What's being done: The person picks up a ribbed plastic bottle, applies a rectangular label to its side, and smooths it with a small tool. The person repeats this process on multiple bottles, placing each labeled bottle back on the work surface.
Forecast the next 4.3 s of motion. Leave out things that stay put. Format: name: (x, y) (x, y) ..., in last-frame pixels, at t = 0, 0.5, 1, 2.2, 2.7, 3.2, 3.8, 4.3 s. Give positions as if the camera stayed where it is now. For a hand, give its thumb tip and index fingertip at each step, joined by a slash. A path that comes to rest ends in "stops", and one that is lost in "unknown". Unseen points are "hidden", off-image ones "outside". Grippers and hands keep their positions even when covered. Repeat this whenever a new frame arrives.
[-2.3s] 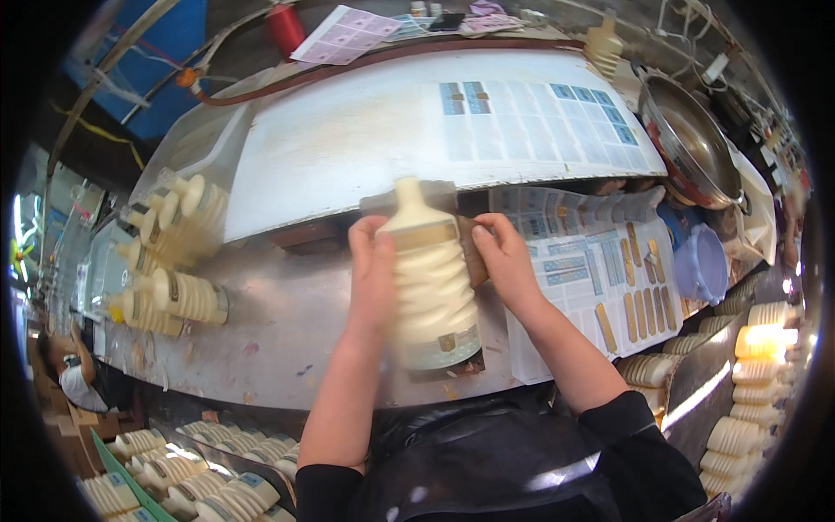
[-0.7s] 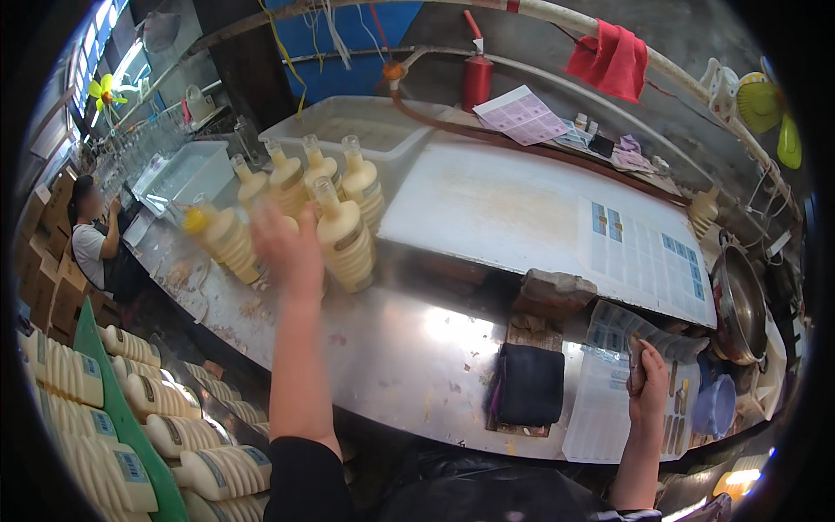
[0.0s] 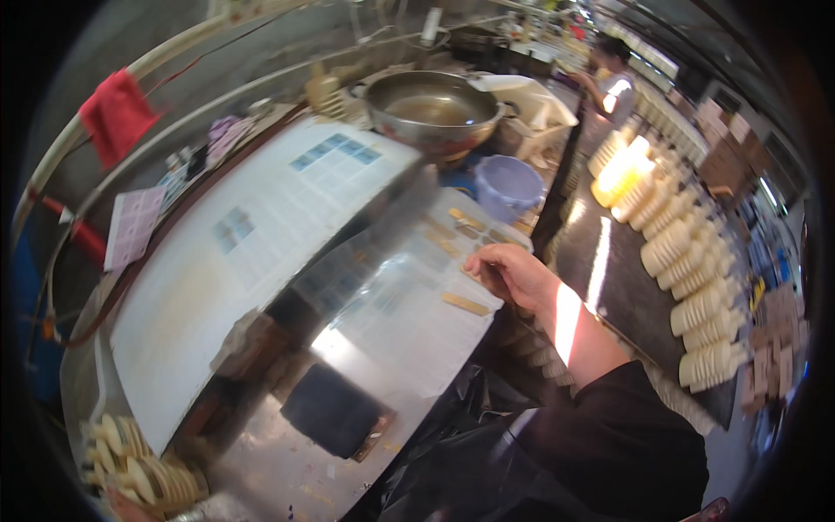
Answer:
cream ribbed bottle: (669, 244) (670, 245) (670, 247) (326, 375) (288, 388) stops
small brown scraper: (497, 283) (667, 253) (671, 231) (408, 345) (370, 387) (460, 356) (417, 349) (462, 384)
narrow blue strip label: (383, 283) (383, 283) (383, 283) (383, 283) (383, 283) (383, 283) (349, 319) (387, 348)
right hand: (479, 255)/(471, 269) (678, 220)/(693, 218) (682, 208)/(698, 210) (328, 330)/(314, 300) (306, 375)/(300, 353) (424, 335)/(419, 325) (387, 322)/(369, 309) (439, 362)/(415, 343)

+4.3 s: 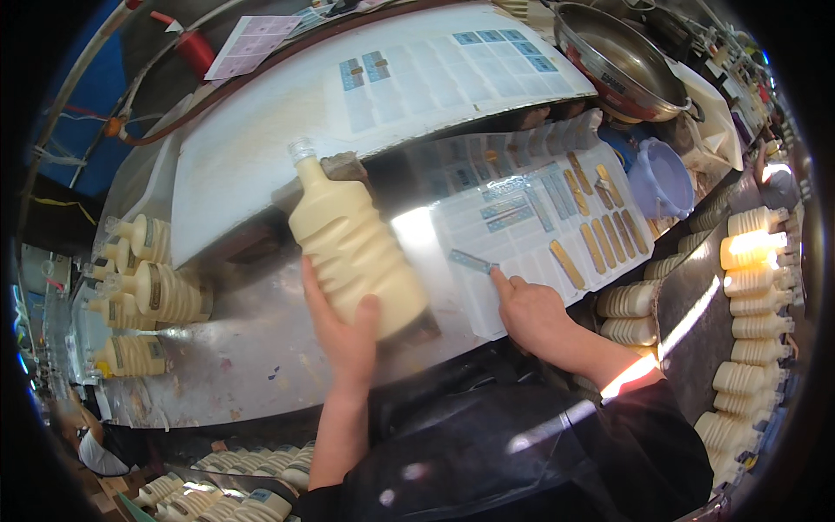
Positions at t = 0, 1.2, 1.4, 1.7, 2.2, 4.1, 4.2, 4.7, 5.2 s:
small brown scraper: (517, 339) (574, 353) (547, 354) (507, 340) (413, 257) (399, 260) stops
gold strip label: (566, 264) (559, 287) (499, 294) (424, 288) (330, 221) stops
left hand: (365, 295)/(306, 257) (422, 319)/(405, 299) (483, 318)/(479, 300) (416, 292)/(407, 290) (314, 239)/(308, 249) (323, 220)/(305, 213) (318, 219)/(306, 211) stops
right hand: (509, 305)/(498, 272) (555, 309)/(557, 303) (515, 302)/(504, 299) (451, 290)/(432, 260) (360, 203)/(368, 210) (343, 209)/(359, 196) stops

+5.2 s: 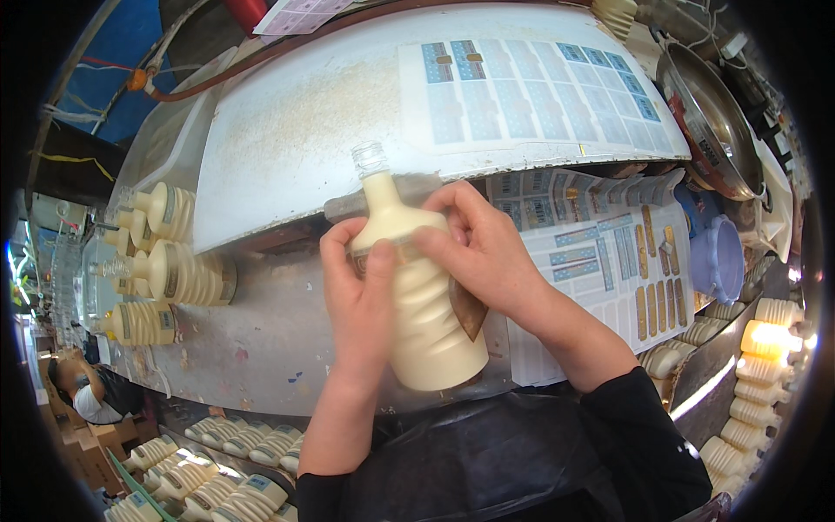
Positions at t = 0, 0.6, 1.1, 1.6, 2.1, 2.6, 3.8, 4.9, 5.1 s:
small brown scraper: (468, 308) (482, 292) (481, 289) (478, 288) (475, 290) (484, 239) (467, 292) (479, 284) (476, 286)
gold strip label: (402, 248) (411, 232) (410, 230) (410, 229) (409, 232) (410, 234) (398, 239) (407, 239) (407, 240)
left hand: (378, 240)/(368, 222) (388, 232)/(371, 215) (386, 227)/(369, 213) (381, 226)/(370, 213) (384, 231)/(368, 216) (379, 229)/(372, 217) (362, 235)/(378, 221) (318, 238)/(365, 224) (352, 233)/(376, 225)
right hand: (417, 235)/(434, 217) (431, 218)/(430, 205) (429, 215)/(426, 203) (434, 209)/(426, 200) (431, 216)/(424, 206) (465, 185)/(449, 189) (417, 228)/(431, 212) (427, 218)/(441, 209) (423, 223)/(444, 212)

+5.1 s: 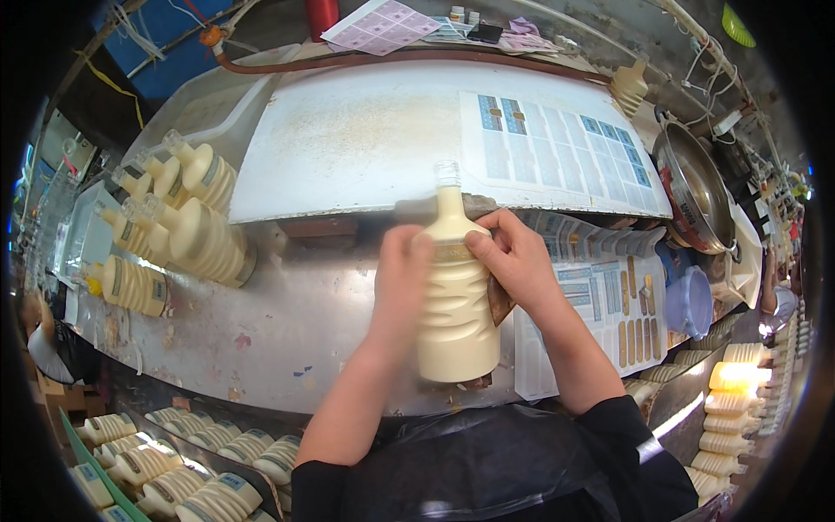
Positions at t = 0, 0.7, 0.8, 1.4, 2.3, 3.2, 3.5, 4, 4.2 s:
small brown scraper: (501, 298) (511, 311) (501, 332) (493, 311) (461, 230) (435, 256) (457, 237) (492, 207) (469, 204)
left hand: (409, 233)/(422, 233) (399, 248)/(412, 232) (387, 248)/(410, 235) (400, 237)/(417, 233) (419, 244)/(438, 238) (392, 248)/(440, 236) (385, 249)/(439, 232) (414, 244)/(439, 231) (405, 242)/(444, 229)
right hand: (469, 237)/(480, 234) (490, 243)/(468, 242) (485, 264)/(463, 250) (468, 245)/(472, 238) (471, 243)/(479, 205) (453, 309)/(430, 281) (433, 319)/(408, 296) (488, 212)/(499, 198) (474, 197)/(487, 175)

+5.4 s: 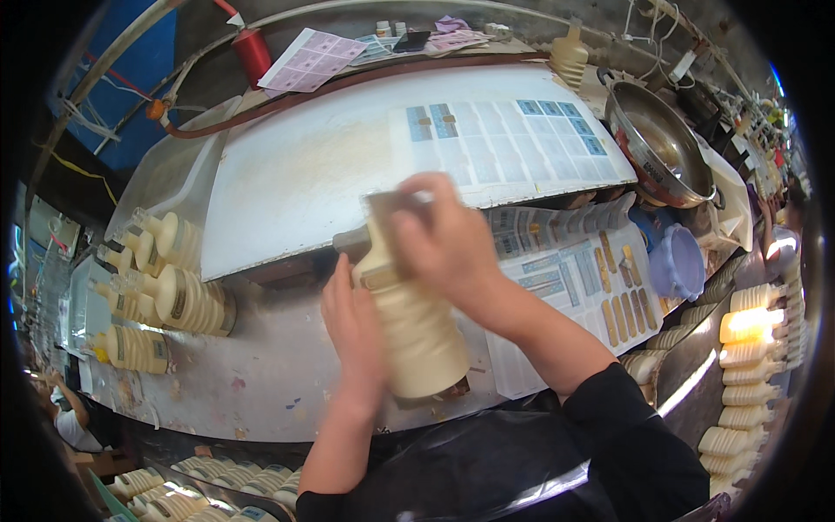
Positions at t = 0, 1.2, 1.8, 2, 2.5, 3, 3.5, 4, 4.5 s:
cream ribbed bottle: (410, 313) (428, 347) (405, 314) (413, 310) (412, 311) (411, 310) (409, 315) (409, 308) (410, 308)
small brown scraper: (397, 222) hidden (498, 185) (529, 164) (485, 213) hidden hidden hidden (498, 405)
gold strip label: (385, 275) hidden (391, 276) (397, 275) (399, 278) (398, 264) (395, 265) (394, 258) (394, 257)
blue rectangular label with gold emblem: (444, 120) (444, 120) (444, 120) (444, 120) (453, 133) (474, 180) (418, 370) (428, 372) (429, 372)
left hand: (371, 289)/(352, 263) (428, 319)/(369, 266) (418, 336)/(346, 281) (422, 339)/(349, 283) (426, 339)/(353, 282) (417, 356)/(361, 316) (387, 380)/(362, 327) (401, 361)/(371, 331) (409, 359)/(372, 330)
right hand: (402, 218)/(409, 192) (369, 243)/(373, 217) (496, 153)/(489, 160) (521, 125)/(524, 122) (470, 174)/(471, 168) (493, 209)/(484, 191) (456, 395)/(448, 381) (476, 371)/(463, 363) (461, 357)/(463, 343)

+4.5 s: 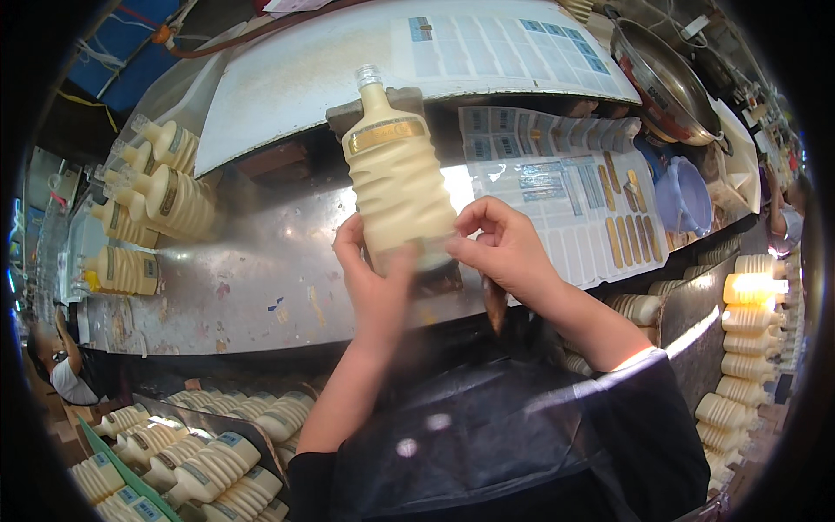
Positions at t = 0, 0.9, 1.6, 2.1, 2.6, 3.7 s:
small brown scraper: (494, 301) (479, 295) (468, 299) (470, 297) (472, 296) (465, 299)
left hand: (397, 241)/(360, 214) (377, 239)/(354, 215) (400, 228)/(363, 206) (381, 239)/(362, 217) (367, 246)/(361, 221) (375, 243)/(361, 220)
right hand: (454, 242)/(456, 228) (449, 227)/(456, 200) (428, 233)/(447, 198) (437, 228)/(437, 202) (452, 220)/(439, 199) (445, 227)/(440, 202)

